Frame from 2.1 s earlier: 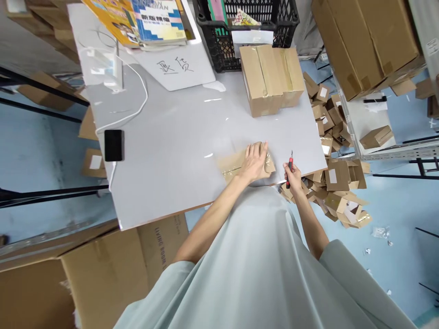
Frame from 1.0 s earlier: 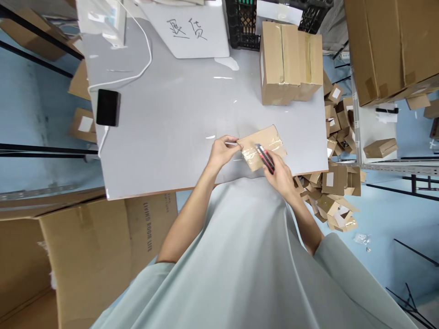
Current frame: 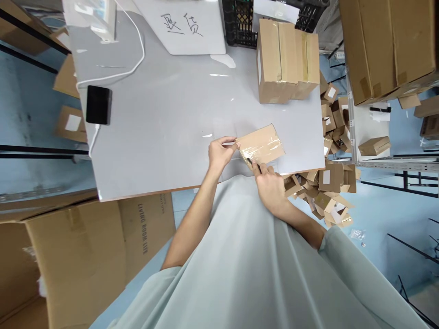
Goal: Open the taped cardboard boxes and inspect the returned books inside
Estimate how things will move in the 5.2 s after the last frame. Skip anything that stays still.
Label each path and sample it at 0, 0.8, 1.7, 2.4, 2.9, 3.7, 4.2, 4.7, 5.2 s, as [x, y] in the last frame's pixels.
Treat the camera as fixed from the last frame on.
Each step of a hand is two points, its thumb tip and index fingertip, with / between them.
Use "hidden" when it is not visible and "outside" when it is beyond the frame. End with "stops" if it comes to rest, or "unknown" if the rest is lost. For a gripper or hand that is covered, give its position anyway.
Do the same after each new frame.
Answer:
small taped cardboard box: [261, 147] [260, 146] [260, 147] [263, 150] [257, 151] [245, 153] stops
red and black utility knife: [253, 164] [245, 156] [247, 163] [249, 168] [287, 155] [281, 157] [269, 158] [267, 154] [275, 174]
left hand: [238, 144]/[237, 139] [238, 144]/[237, 141] [237, 144]/[236, 140] [239, 146]/[238, 143] [233, 141]/[237, 139] [257, 148]/[255, 133] stops
right hand: [262, 175]/[254, 162] [253, 164]/[246, 152] [254, 171]/[248, 163] [259, 181]/[253, 170] [282, 159]/[287, 149] [277, 159]/[281, 151] [271, 165]/[271, 154] [272, 168]/[268, 149] [279, 184]/[280, 169]

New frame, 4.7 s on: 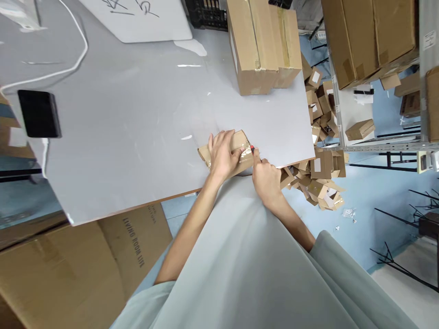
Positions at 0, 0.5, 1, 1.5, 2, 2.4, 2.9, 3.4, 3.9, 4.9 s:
small taped cardboard box: [228, 154] [229, 156] [229, 157] [228, 156] [219, 161] [203, 165] [235, 150] [243, 152] [224, 160] [237, 142]
red and black utility knife: [254, 153] [264, 173] [262, 144] [257, 146] [261, 145] [247, 157] [273, 144] [253, 141] [238, 150] [233, 162]
left hand: [243, 148]/[238, 131] [243, 150]/[238, 131] [212, 174]/[202, 160] [214, 172]/[210, 159] [197, 177]/[195, 166] [162, 181]/[162, 170] [196, 155]/[208, 162] [205, 160]/[203, 157] [194, 156]/[187, 147] [217, 149]/[212, 147]
right hand: [260, 167]/[254, 148] [270, 182]/[269, 167] [253, 155]/[254, 144] [252, 154]/[250, 146] [258, 158]/[253, 146] [241, 156]/[239, 154] [265, 149]/[265, 143] [244, 157]/[242, 144] [233, 178]/[224, 153] [239, 168]/[230, 157]

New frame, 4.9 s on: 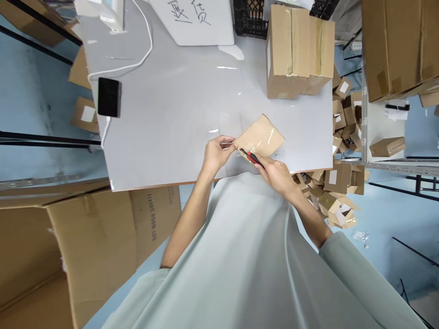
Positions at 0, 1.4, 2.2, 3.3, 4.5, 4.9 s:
red and black utility knife: [252, 158] [267, 172] hidden [287, 147] [248, 167] [283, 167]
left hand: [240, 144]/[236, 142] [242, 149]/[237, 138] [251, 155]/[232, 136] [247, 155]/[236, 137] [235, 143]/[236, 141] [248, 144]/[247, 134]
right hand: [257, 164]/[251, 153] [271, 179]/[266, 168] unknown

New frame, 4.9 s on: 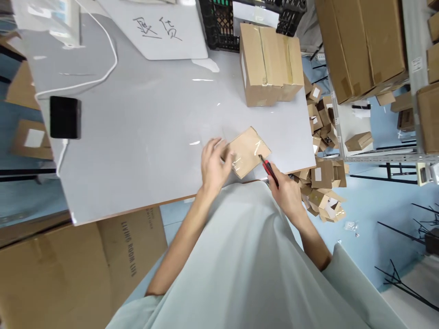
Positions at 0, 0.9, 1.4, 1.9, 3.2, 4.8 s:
small taped cardboard box: [247, 152] [243, 149] [244, 150] [244, 150] [245, 149] [216, 159]
red and black utility knife: [270, 171] [265, 146] [272, 155] [265, 144] [293, 161] [276, 160]
left hand: [233, 153]/[231, 143] [261, 161]/[260, 145] [262, 163]/[260, 148] [263, 162]/[261, 147] [261, 162]/[258, 146] [193, 176]/[181, 154]
right hand: [271, 178]/[270, 163] [268, 156]/[267, 142] [281, 169]/[274, 150] [269, 158]/[267, 139] [294, 166]/[294, 155] [243, 164]/[241, 158]

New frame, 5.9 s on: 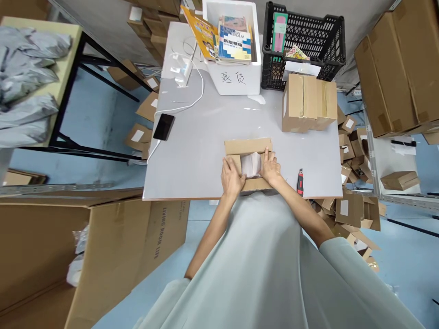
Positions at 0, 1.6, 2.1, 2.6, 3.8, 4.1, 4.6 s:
small taped cardboard box: [250, 165] [257, 173] stops
white packing wrap: [251, 165] [260, 171] [260, 172] [260, 174] [197, 159] [197, 156] [250, 185]
left hand: [243, 174]/[229, 157] [254, 170]/[255, 169] [256, 171]/[255, 167] [255, 172]/[258, 168] [192, 165]/[195, 168] [187, 163]/[193, 165] [241, 187]/[248, 172]
right hand: [257, 171]/[266, 147] [265, 173]/[265, 169] unknown

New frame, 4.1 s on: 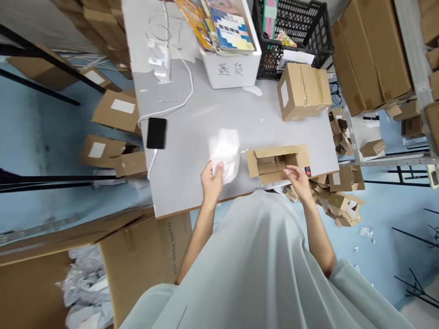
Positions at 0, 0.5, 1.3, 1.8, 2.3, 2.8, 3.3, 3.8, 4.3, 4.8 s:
small taped cardboard box: [278, 164] [278, 164] [276, 163] [310, 143] [336, 139] stops
white packing wrap: [224, 154] [278, 172] [274, 161] [307, 140] [335, 139] stops
small orange book: [221, 171] [219, 166] [219, 166] [219, 166] [219, 166] [220, 167] [221, 168] [251, 165] [277, 163] [280, 161]
left hand: [223, 163]/[224, 164] [277, 174]/[278, 161] [261, 161]/[254, 159] [295, 132]/[290, 133] [322, 128]/[316, 122] [226, 170]/[220, 167] [219, 174]/[214, 171] [250, 169]/[248, 158] [275, 160]/[270, 161] [281, 156]/[276, 157]
right hand: [285, 171]/[286, 165] [281, 170]/[276, 164] [298, 157]/[297, 155] [335, 154]/[328, 158] [352, 159]/[352, 157] [270, 168]/[268, 167] [236, 172]/[234, 169] [258, 170]/[258, 169] [292, 158]/[287, 153] [296, 157]/[290, 157]

